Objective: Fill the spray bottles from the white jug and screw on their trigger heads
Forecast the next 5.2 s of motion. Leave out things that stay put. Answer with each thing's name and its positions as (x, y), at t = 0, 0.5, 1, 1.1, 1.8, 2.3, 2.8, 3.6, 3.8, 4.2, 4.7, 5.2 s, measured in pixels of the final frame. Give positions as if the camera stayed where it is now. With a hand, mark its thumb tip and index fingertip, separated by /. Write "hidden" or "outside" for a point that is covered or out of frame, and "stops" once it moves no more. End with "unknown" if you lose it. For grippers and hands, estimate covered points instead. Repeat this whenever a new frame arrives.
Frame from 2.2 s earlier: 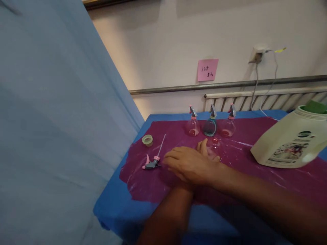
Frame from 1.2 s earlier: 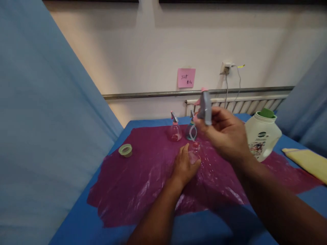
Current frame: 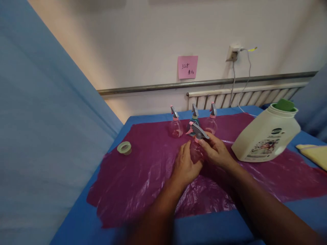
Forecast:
right hand: (198, 141)/(195, 136) (198, 143)/(194, 136) (196, 144)/(196, 138) (196, 144)/(197, 138) (200, 144)/(202, 129) (196, 145)/(201, 130) (197, 144)/(201, 129) (196, 146)/(204, 129) (198, 146)/(204, 131) (198, 145)/(203, 130) (198, 146)/(202, 140) (196, 142)/(202, 134)

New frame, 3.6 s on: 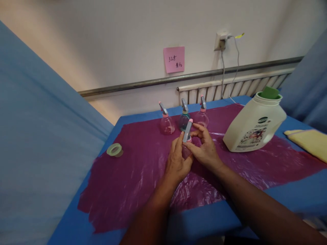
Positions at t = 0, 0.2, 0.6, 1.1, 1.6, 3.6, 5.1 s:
clear pink spray bottle: (186, 150) (186, 149) (186, 149) (189, 149) (191, 145) (129, 158) (129, 158)
grey and pink trigger head: (188, 131) (187, 130) (186, 131) (188, 131) (189, 126) (116, 140) (116, 140)
clear pink spray bottle: (167, 125) (167, 125) (167, 125) (167, 125) (167, 125) (166, 129) (189, 151)
grey and pink trigger head: (163, 109) (163, 109) (163, 109) (163, 109) (163, 109) (161, 113) (189, 134)
left hand: (192, 153)/(184, 133) (193, 152)/(182, 132) (192, 152)/(184, 133) (192, 154)/(180, 134) (195, 156)/(179, 138) (184, 154)/(185, 157) (194, 155)/(189, 141)
right hand: (185, 143)/(193, 125) (188, 143)/(192, 127) (187, 142)/(191, 127) (187, 143)/(191, 136) (184, 139)/(191, 131) (160, 120)/(160, 117) (192, 143)/(194, 123)

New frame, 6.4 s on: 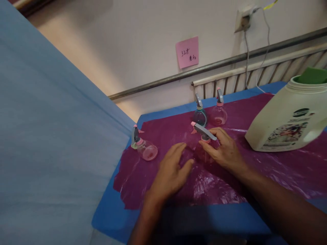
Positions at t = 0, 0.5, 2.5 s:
clear pink spray bottle: (148, 151) (149, 152) (164, 127)
grey and pink trigger head: (137, 135) (137, 135) (157, 112)
left hand: (190, 161)/(187, 146) (148, 141)/(145, 142) unknown

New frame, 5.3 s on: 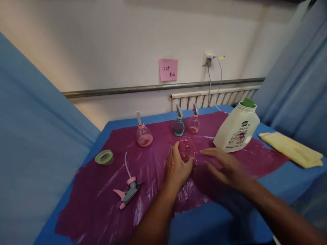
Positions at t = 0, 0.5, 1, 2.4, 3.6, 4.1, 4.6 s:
white jug with green spout: (238, 128) (238, 128) (238, 129) (239, 135) (241, 131) stops
left hand: (191, 158)/(178, 142) (193, 156)/(181, 141) (193, 157)/(182, 141) (194, 159)/(185, 141) stops
right hand: (207, 164)/(201, 156) (244, 128)/(247, 127) (249, 126)/(246, 126) (247, 122)/(249, 121) (248, 118)/(252, 117) stops

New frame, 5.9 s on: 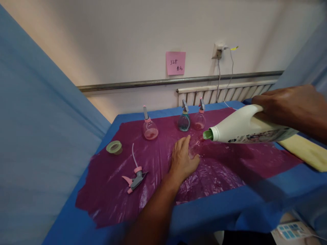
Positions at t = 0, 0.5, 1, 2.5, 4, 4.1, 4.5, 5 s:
grey and pink trigger head: (136, 180) (136, 180) (136, 180) (136, 180) (136, 180) (136, 180) (136, 180) (130, 188)
right hand: (260, 110)/(262, 111) (260, 109)/(264, 111) (260, 110)/(263, 111) (260, 110)/(262, 111) (246, 121)/(247, 123) (253, 128)/(253, 125) (248, 150)/(250, 144) (135, 186)/(132, 186)

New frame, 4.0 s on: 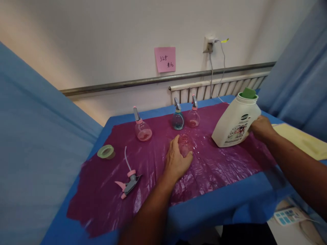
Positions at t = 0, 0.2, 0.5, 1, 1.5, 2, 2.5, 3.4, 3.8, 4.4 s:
grey and pink trigger head: (130, 184) (130, 184) (130, 184) (123, 194) (124, 190) (121, 187) (169, 104) (183, 127) stops
right hand: (238, 117)/(240, 118) (245, 123)/(245, 120) (241, 147)/(241, 141) (127, 193)/(124, 194) (124, 191)/(127, 187) (122, 187)/(127, 182) (165, 123)/(161, 111) (182, 136)/(180, 130) (185, 137)/(180, 131) (187, 139)/(181, 131)

